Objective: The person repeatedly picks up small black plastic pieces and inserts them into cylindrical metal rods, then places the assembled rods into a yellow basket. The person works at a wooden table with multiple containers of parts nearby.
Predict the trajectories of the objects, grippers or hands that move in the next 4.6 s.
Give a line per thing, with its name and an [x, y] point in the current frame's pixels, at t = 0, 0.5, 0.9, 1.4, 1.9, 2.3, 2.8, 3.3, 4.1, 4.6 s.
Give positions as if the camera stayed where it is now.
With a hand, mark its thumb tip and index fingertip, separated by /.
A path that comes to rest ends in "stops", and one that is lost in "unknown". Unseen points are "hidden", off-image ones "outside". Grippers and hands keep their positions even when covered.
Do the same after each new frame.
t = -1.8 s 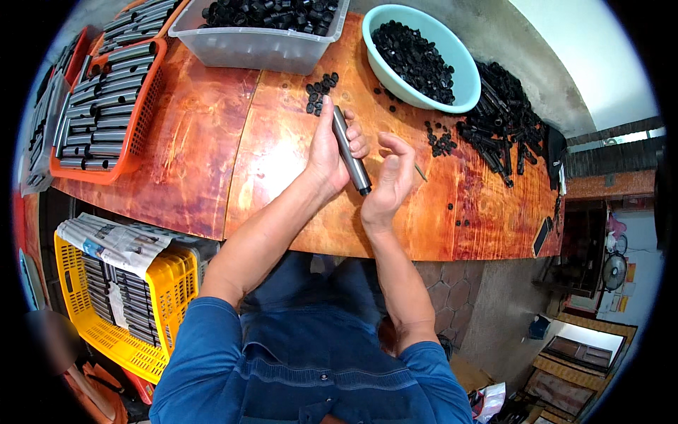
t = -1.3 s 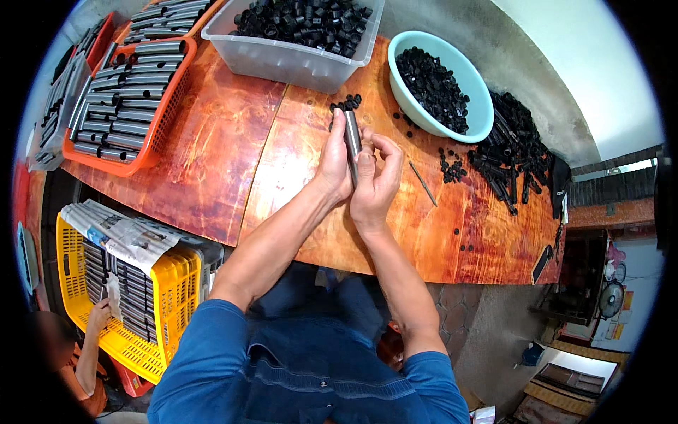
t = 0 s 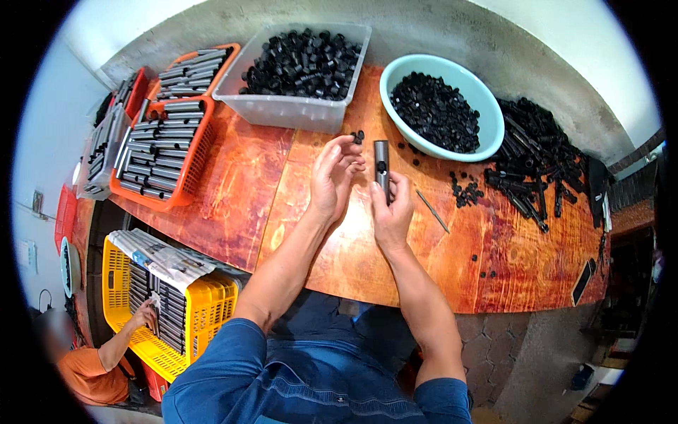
gray metal tube with side holes: [382, 173] [377, 169] [377, 168] [367, 173] [357, 181] [357, 185] [356, 193] [359, 187] [357, 194] [356, 195]
round black plastic end cap: hidden hidden hidden [333, 130] [338, 150] [338, 158] [334, 168] hidden hidden hidden
left hand: [335, 145]/[349, 139] [312, 77]/[311, 66] [311, 91]/[309, 82] [327, 124]/[327, 115] [329, 149]/[340, 136] [326, 150]/[342, 145] [328, 157]/[348, 157] [334, 151]/[345, 154] [333, 156]/[354, 157] [336, 158]/[357, 162]
right hand: [373, 184]/[382, 176] [366, 182]/[375, 173] [370, 179]/[381, 172] [364, 186]/[373, 172] [356, 196]/[367, 180] [355, 198]/[366, 182] [355, 205]/[362, 190] [358, 199]/[365, 186] [358, 207]/[364, 192] [354, 208]/[360, 199]

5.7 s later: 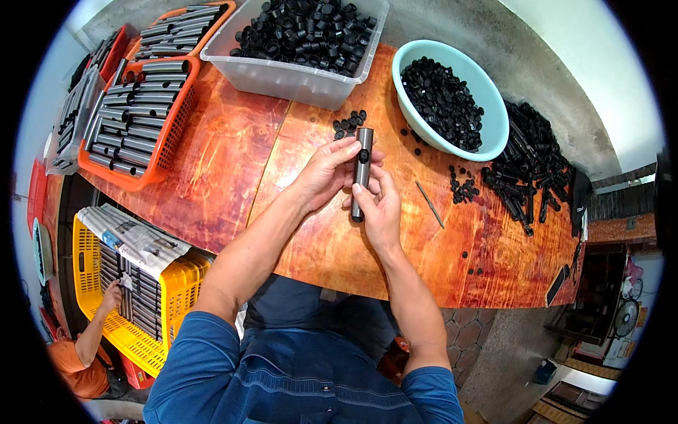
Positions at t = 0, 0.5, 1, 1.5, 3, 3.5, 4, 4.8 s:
gray metal tube with side holes: [361, 174] [329, 148] [311, 135] [338, 158] [362, 184] [353, 181] stops
small black oval plug: hidden hidden [344, 151] [372, 164] [372, 169] hidden hidden hidden
left hand: [355, 142]/[370, 140] [320, 115]/[343, 113] [294, 106]/[313, 100] [335, 124]/[353, 125] [371, 159]/[382, 159] [363, 150]/[375, 155] [363, 151]/[373, 151] [363, 148]/[373, 148]
right hand: [355, 185]/[360, 166] [354, 187]/[357, 173] [350, 165]/[351, 152] [373, 169]/[373, 157] [378, 168]/[380, 165] stops

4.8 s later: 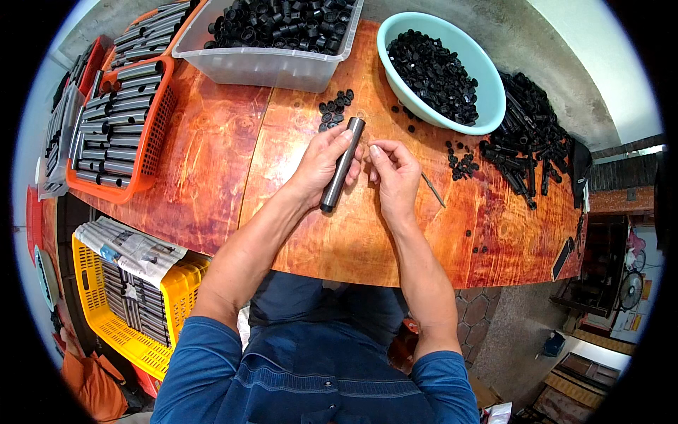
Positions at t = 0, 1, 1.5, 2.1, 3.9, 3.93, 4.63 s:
gray metal tube with side holes: [342, 165] [354, 176] [358, 178] [355, 181] [343, 169] [343, 170] [336, 171]
left hand: [352, 130]/[364, 129] [371, 150]/[378, 140] [376, 156]/[383, 143] [371, 154]/[378, 146] [341, 180]/[347, 158] stops
right hand: [373, 148]/[370, 145] [384, 140]/[384, 140] [388, 139]/[386, 139] [382, 142]/[381, 140] [361, 166]/[360, 161] [360, 167]/[359, 161] [349, 133]/[349, 131]

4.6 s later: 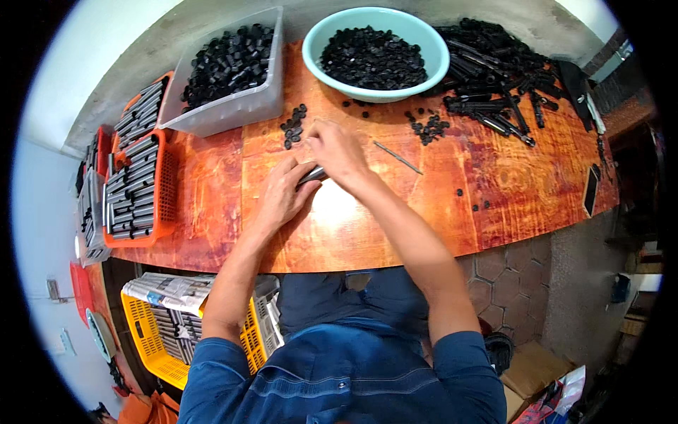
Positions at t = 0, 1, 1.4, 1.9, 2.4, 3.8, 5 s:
gray metal tube with side holes: [312, 175] [282, 185] [278, 183] [291, 183] [293, 183] stops
small black oval plug: hidden [315, 171] [306, 168] [295, 164] [292, 168] stops
left hand: [317, 184]/[314, 164] [265, 165]/[288, 162] [265, 166]/[282, 160] [281, 169]/[295, 155] [284, 168]/[299, 157] stops
right hand: [312, 139]/[315, 138] [315, 151]/[319, 149] [316, 173]/[317, 165] [300, 161]/[295, 156] [295, 165]/[297, 163] [294, 175]/[291, 163] [297, 175]/[291, 168]

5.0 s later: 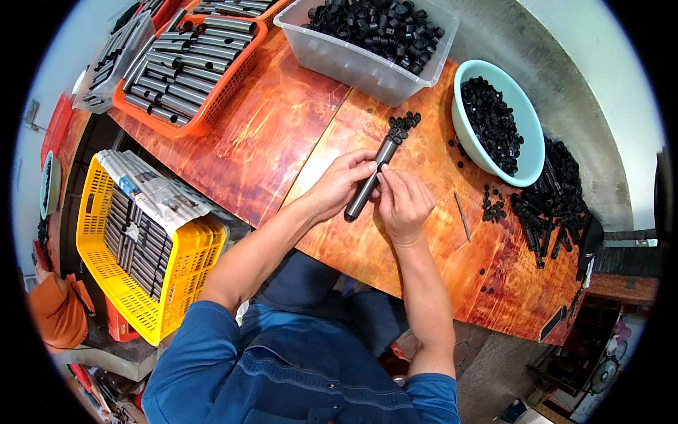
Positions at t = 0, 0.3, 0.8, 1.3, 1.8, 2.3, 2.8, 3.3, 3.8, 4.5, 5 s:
gray metal tube with side holes: [370, 180] [368, 180] [360, 182] [357, 181] [365, 184] [396, 174] [392, 176] [388, 176] [379, 184] [365, 169] [317, 207]
small black oval plug: [380, 166] [377, 165] hidden hidden hidden hidden hidden hidden hidden [375, 151] hidden
left hand: [374, 160]/[384, 159] [372, 156]/[380, 160] [364, 154]/[379, 162] [368, 155]/[379, 162] [380, 171]/[387, 167] [386, 183]/[403, 164] [388, 185]/[398, 169] [389, 188]/[397, 170] [389, 193]/[392, 179] [366, 136]/[380, 155] [324, 185]/[333, 193]
right hand: [384, 175]/[388, 167] [382, 175]/[385, 168] [398, 167]/[401, 159] [399, 164]/[402, 157] [401, 162]/[399, 153] [408, 179]/[406, 165] [408, 185]/[408, 170] [404, 146]/[405, 147] [404, 142]/[409, 140] [429, 134]/[422, 143] [435, 131]/[428, 133]

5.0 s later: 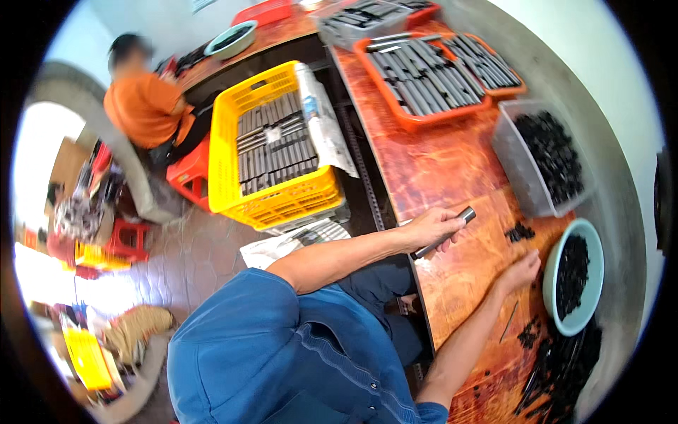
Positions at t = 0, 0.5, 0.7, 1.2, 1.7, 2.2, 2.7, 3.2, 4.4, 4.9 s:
gray metal tube with side holes: [445, 233] [303, 169] [272, 162] [287, 138] hidden hidden hidden hidden hidden hidden
left hand: [462, 223]/[460, 234] [311, 161]/[312, 158] [271, 149]/[273, 151] [287, 143]/[286, 138] [296, 121]/[298, 115] [308, 124]/[300, 113] [300, 112]/[289, 107] [305, 115]/[296, 108] [307, 123]/[307, 106] [308, 117]/[300, 109]
right hand: [536, 251]/[529, 251] [538, 247]/[531, 250] [535, 250]/[530, 254] [547, 261]/[541, 267] [548, 273]/[544, 278] [543, 269]/[536, 276] stops

